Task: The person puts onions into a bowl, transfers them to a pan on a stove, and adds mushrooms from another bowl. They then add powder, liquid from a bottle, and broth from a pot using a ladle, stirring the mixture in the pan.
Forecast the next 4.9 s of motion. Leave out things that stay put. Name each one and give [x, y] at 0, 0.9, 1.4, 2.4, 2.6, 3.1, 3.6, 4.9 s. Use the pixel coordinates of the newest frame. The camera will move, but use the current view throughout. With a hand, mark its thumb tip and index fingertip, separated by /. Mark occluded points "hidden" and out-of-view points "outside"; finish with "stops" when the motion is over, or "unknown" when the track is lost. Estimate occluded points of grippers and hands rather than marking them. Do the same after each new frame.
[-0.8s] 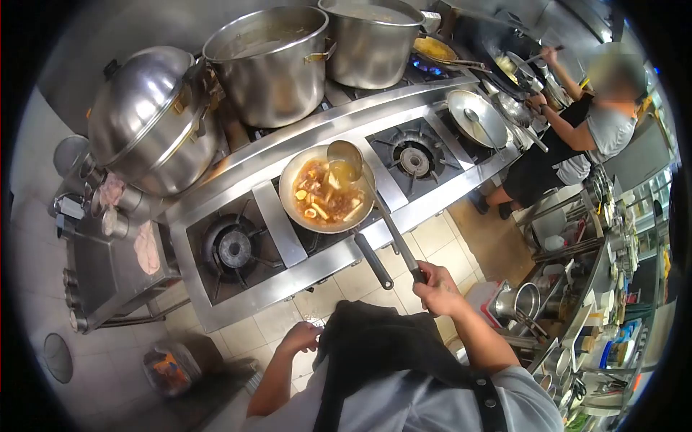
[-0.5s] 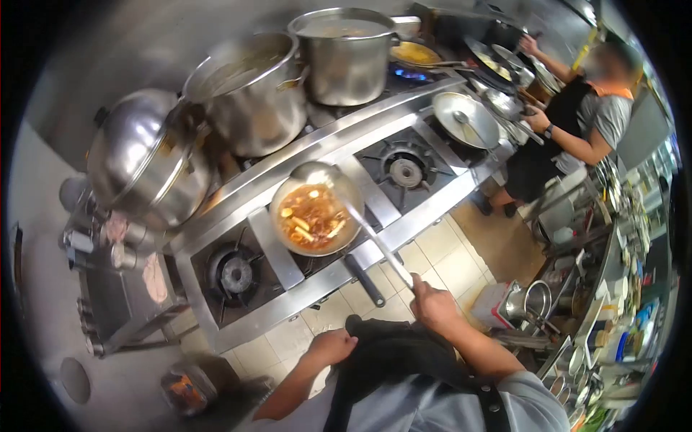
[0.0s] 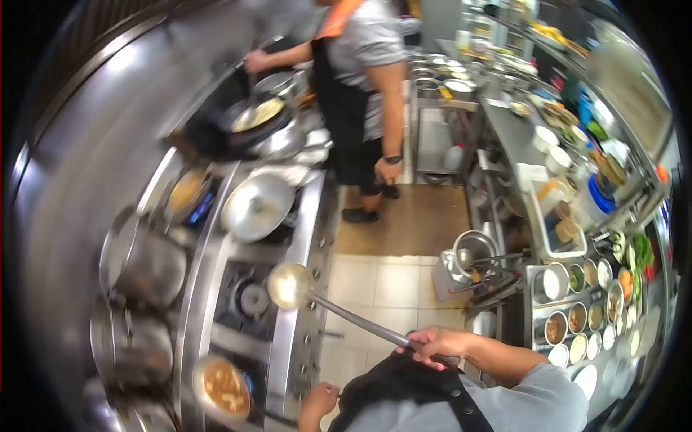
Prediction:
long-handled steel ladle: [346, 315] [460, 77] [435, 48] [431, 55] [431, 54] [431, 54] [434, 47] [490, 151]
left hand: [336, 385]/[332, 388] [389, 175]/[390, 179] [396, 128]/[395, 133] [405, 114]/[402, 120] [407, 109]/[404, 115] [408, 105]/[405, 112] [395, 107]/[376, 105] [394, 245]/[359, 227]
right hand: [416, 356]/[400, 352] [472, 106]/[468, 103] [436, 63]/[437, 64] [434, 66]/[435, 68] [434, 66]/[435, 67] [433, 65]/[434, 66] [437, 56]/[437, 57] [535, 194]/[522, 187]

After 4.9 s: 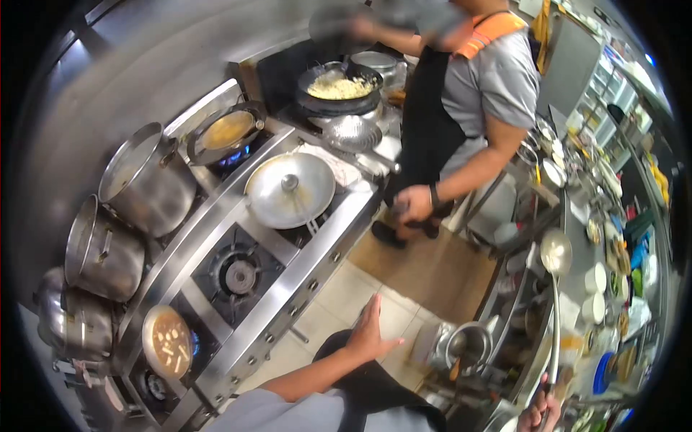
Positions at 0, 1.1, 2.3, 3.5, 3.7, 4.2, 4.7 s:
long-handled steel ladle: [556, 315] [154, 389] [169, 381] [157, 398] [149, 392] [166, 396] [150, 398]
left hand: [401, 336]/[379, 297] outside [217, 420]/[225, 416] [210, 427]/[220, 421] [207, 430]/[215, 426] outside outside
right hand: [555, 392]/[552, 374] outside/[187, 430] [206, 420]/[208, 412] [182, 430]/[182, 422] outside/[178, 425] [196, 431]/[195, 429] outside/[184, 431]

